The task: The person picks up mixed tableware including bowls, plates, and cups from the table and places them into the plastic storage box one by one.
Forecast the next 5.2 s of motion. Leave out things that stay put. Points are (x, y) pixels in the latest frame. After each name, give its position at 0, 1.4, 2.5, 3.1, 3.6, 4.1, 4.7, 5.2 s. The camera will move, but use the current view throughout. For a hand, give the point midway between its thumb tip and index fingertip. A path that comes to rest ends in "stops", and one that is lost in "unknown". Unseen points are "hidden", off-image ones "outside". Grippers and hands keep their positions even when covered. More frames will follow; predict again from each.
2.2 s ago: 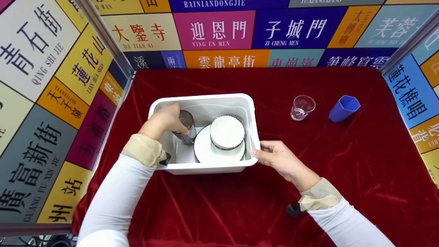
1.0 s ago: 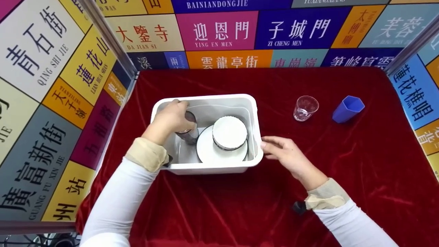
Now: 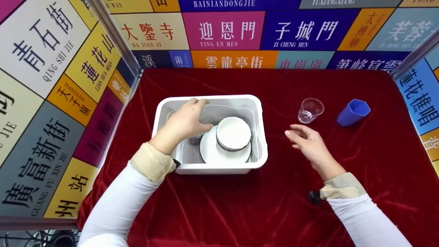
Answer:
clear drinking glass: (310, 110) (310, 110) (312, 111) (312, 111) (312, 111) (312, 110) (312, 115) (313, 119)
left hand: (214, 111) (217, 118) (213, 120) (213, 120) (212, 122) (214, 125) (218, 126) (224, 121)
right hand: (292, 126) (321, 109) (316, 108) (318, 105) (318, 104) (316, 104) (317, 109) (317, 114)

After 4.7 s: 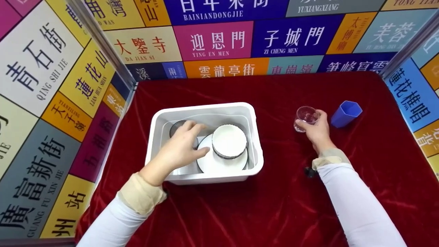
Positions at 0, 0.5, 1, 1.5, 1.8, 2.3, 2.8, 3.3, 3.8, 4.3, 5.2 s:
clear drinking glass: (305, 119) (305, 123) (304, 123) (296, 121) (292, 121) (285, 123) (273, 132) (265, 136) (260, 138) (257, 140) (251, 140)
left hand: (213, 135) (218, 130) (221, 124) (228, 124) (231, 125) (240, 125) (250, 128) (257, 130) (262, 135) (262, 137) (259, 137)
right hand: (310, 112) (310, 117) (309, 116) (300, 114) (296, 114) (288, 118) (276, 127) (268, 133) (264, 135) (263, 134) (270, 132)

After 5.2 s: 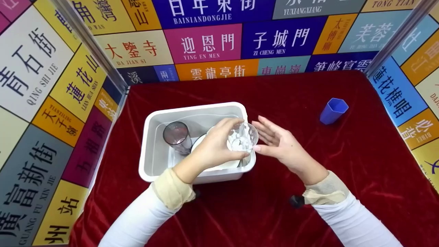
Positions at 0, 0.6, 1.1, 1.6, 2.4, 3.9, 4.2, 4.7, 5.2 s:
clear drinking glass: (242, 138) (232, 136) (220, 133) (194, 124) (177, 126) (182, 133) stops
left hand: (250, 134) (241, 131) (229, 127) (206, 116) (185, 116) (183, 127) (183, 128) stops
right hand: (260, 129) (256, 143) (247, 150) (248, 152) (247, 151) (248, 152) (248, 152) (249, 152) (251, 148)

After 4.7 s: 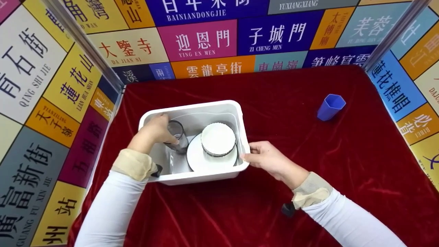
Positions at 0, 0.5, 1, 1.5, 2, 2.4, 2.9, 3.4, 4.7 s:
left hand: (178, 130) (178, 130) (180, 128) (189, 118) (197, 113) (200, 115) (205, 118) (207, 123) (227, 132)
right hand: (244, 151) (246, 147) (256, 140) (271, 129) (289, 120) (304, 115) (322, 111) (331, 104) (339, 99)

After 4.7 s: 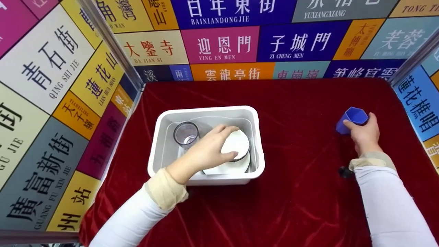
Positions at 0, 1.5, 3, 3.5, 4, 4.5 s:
blue hexagonal plastic cup: (352, 120) (344, 128) (320, 131) (309, 137) (300, 143) (294, 146)
left hand: (242, 138) (240, 138) (246, 137) (253, 135) (262, 135) (270, 137)
right hand: (362, 113) (352, 120) (331, 123) (318, 129) (308, 135) (303, 137)

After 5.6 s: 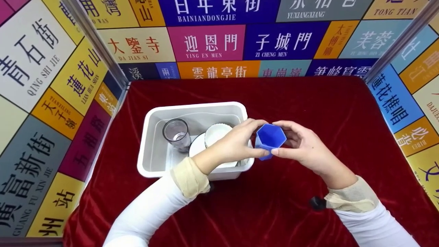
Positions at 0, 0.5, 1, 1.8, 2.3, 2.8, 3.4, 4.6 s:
blue hexagonal plastic cup: (270, 141) (264, 141) (260, 140) (243, 135) (228, 132) (201, 123) (180, 116) (172, 119)
left hand: (273, 135) (274, 136) (270, 135) (253, 129) (238, 125) (211, 116) (189, 107) (179, 112)
right hand: (276, 134) (272, 135) (270, 136) (254, 148) (249, 150) stops

